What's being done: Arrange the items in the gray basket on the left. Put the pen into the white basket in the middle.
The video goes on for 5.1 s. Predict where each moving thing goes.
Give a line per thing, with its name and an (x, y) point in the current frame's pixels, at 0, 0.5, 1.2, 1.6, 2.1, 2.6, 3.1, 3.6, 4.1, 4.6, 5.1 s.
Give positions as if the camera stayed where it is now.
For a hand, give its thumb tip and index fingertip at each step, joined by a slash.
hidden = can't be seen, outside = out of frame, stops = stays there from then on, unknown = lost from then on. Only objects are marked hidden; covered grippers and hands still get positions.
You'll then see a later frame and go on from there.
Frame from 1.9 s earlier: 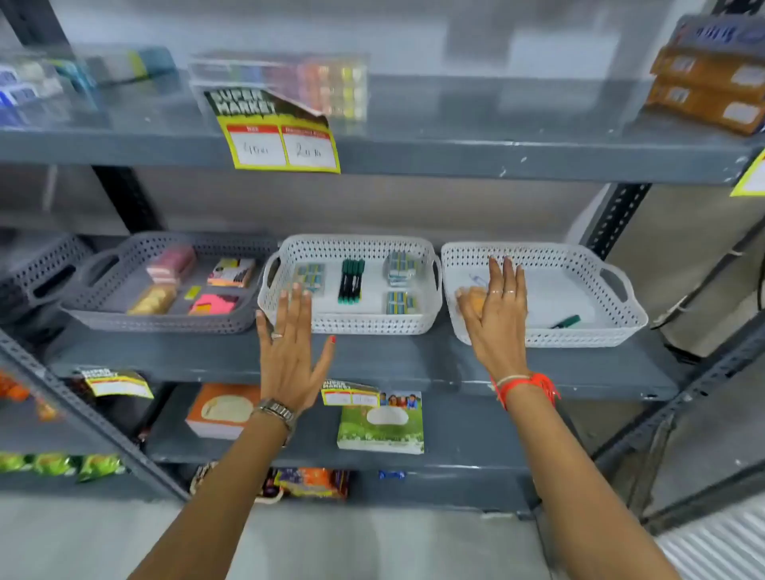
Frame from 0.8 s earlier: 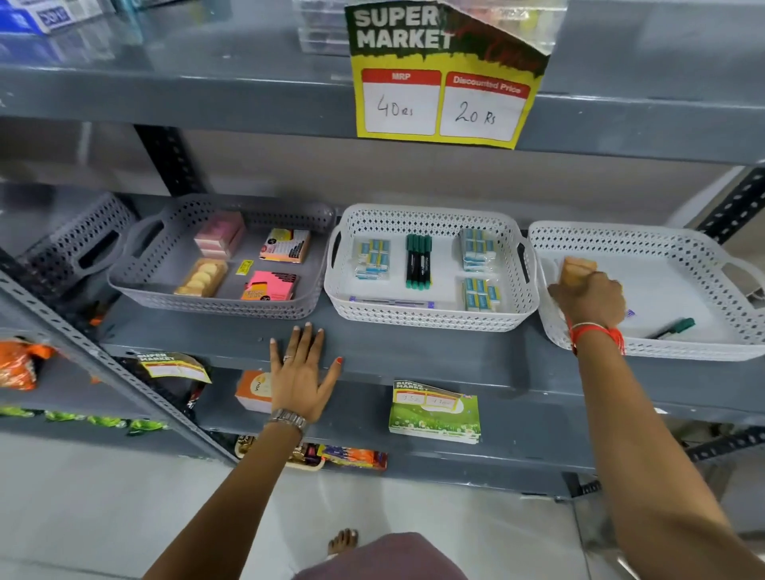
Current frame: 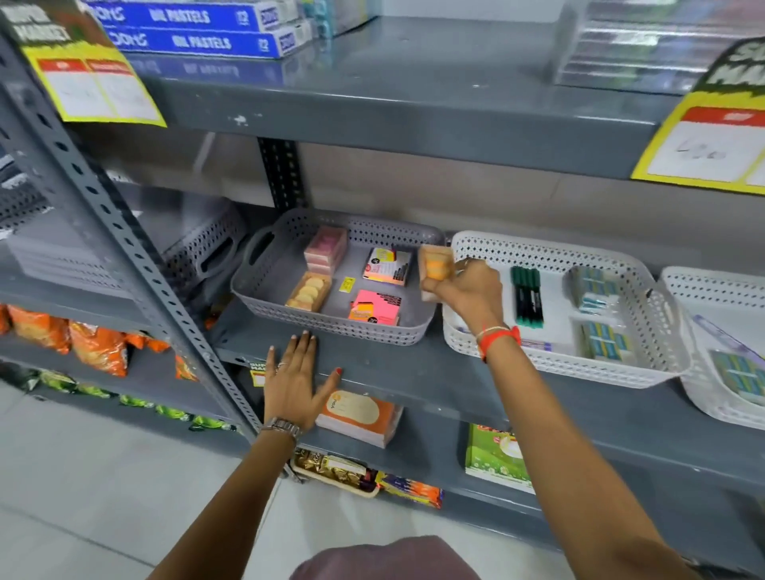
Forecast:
clear box of orange items: (435, 268) (320, 283) (314, 285) stops
wrapped pack of blue-striped erasers: (741, 375) (741, 375) (741, 375) (741, 375) (713, 366) (614, 265) (480, 277) (488, 280) stops
purple pen: (730, 341) (730, 341) (730, 341) (730, 341) (730, 341) (730, 341) (730, 341) (730, 341) (751, 337) (739, 331) (565, 302)
left hand: (339, 364)/(310, 340) (337, 363)/(314, 348) (369, 379)/(356, 359) (501, 405)/(477, 391) (515, 403)/(484, 380) (461, 385)/(434, 358) (456, 397)/(435, 375) (498, 411)/(472, 383) (532, 411)/(496, 389) (527, 412)/(495, 392) (486, 394)/(454, 385)
right hand: (420, 281)/(442, 286) (302, 294)/(327, 291) (457, 278)/(449, 270) (723, 327)/(719, 319) (742, 380)/(764, 369) (615, 275)/(642, 279) (479, 287)/(498, 282) (678, 300)/(672, 287) outside/(764, 348) (762, 357)/(761, 349) (590, 311)/(577, 305)

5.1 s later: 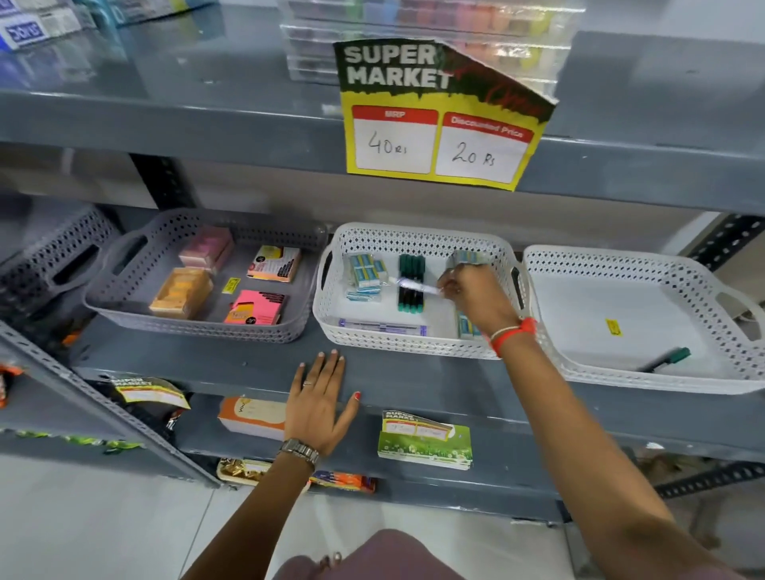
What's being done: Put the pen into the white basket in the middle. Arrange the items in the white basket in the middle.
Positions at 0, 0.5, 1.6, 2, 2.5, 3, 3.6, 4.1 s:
purple pen: (417, 286) (374, 323) (391, 326) stops
black marker with green cap: (665, 360) (665, 360) (569, 288) (535, 263) (429, 273) (427, 282) stops
left hand: (352, 381)/(335, 374) (352, 380)/(337, 377) (428, 402)/(420, 382) (392, 382)/(379, 379) (357, 379)/(353, 379) (359, 389)/(357, 369) (418, 293)/(419, 299) (411, 298)/(404, 292)
right hand: (448, 292)/(439, 287) (403, 316)/(390, 315) (646, 342)/(653, 336) (543, 271)/(541, 264) (437, 279)/(437, 276) (433, 284)/(435, 281) (446, 296)/(439, 298) (442, 293)/(430, 289)

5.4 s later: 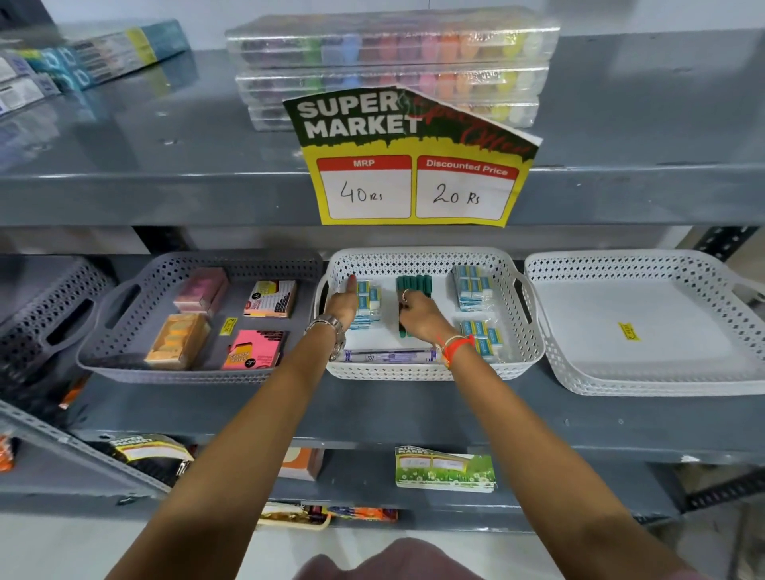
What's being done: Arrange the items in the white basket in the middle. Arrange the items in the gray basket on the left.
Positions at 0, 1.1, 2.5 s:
clear box of orange items: (177, 337) (177, 337) (158, 343)
left hand: (357, 276)/(361, 296) (290, 320)/(284, 300) (149, 307)/(167, 341)
right hand: (406, 312)/(396, 305) (427, 326)/(406, 307) (169, 354)/(149, 366)

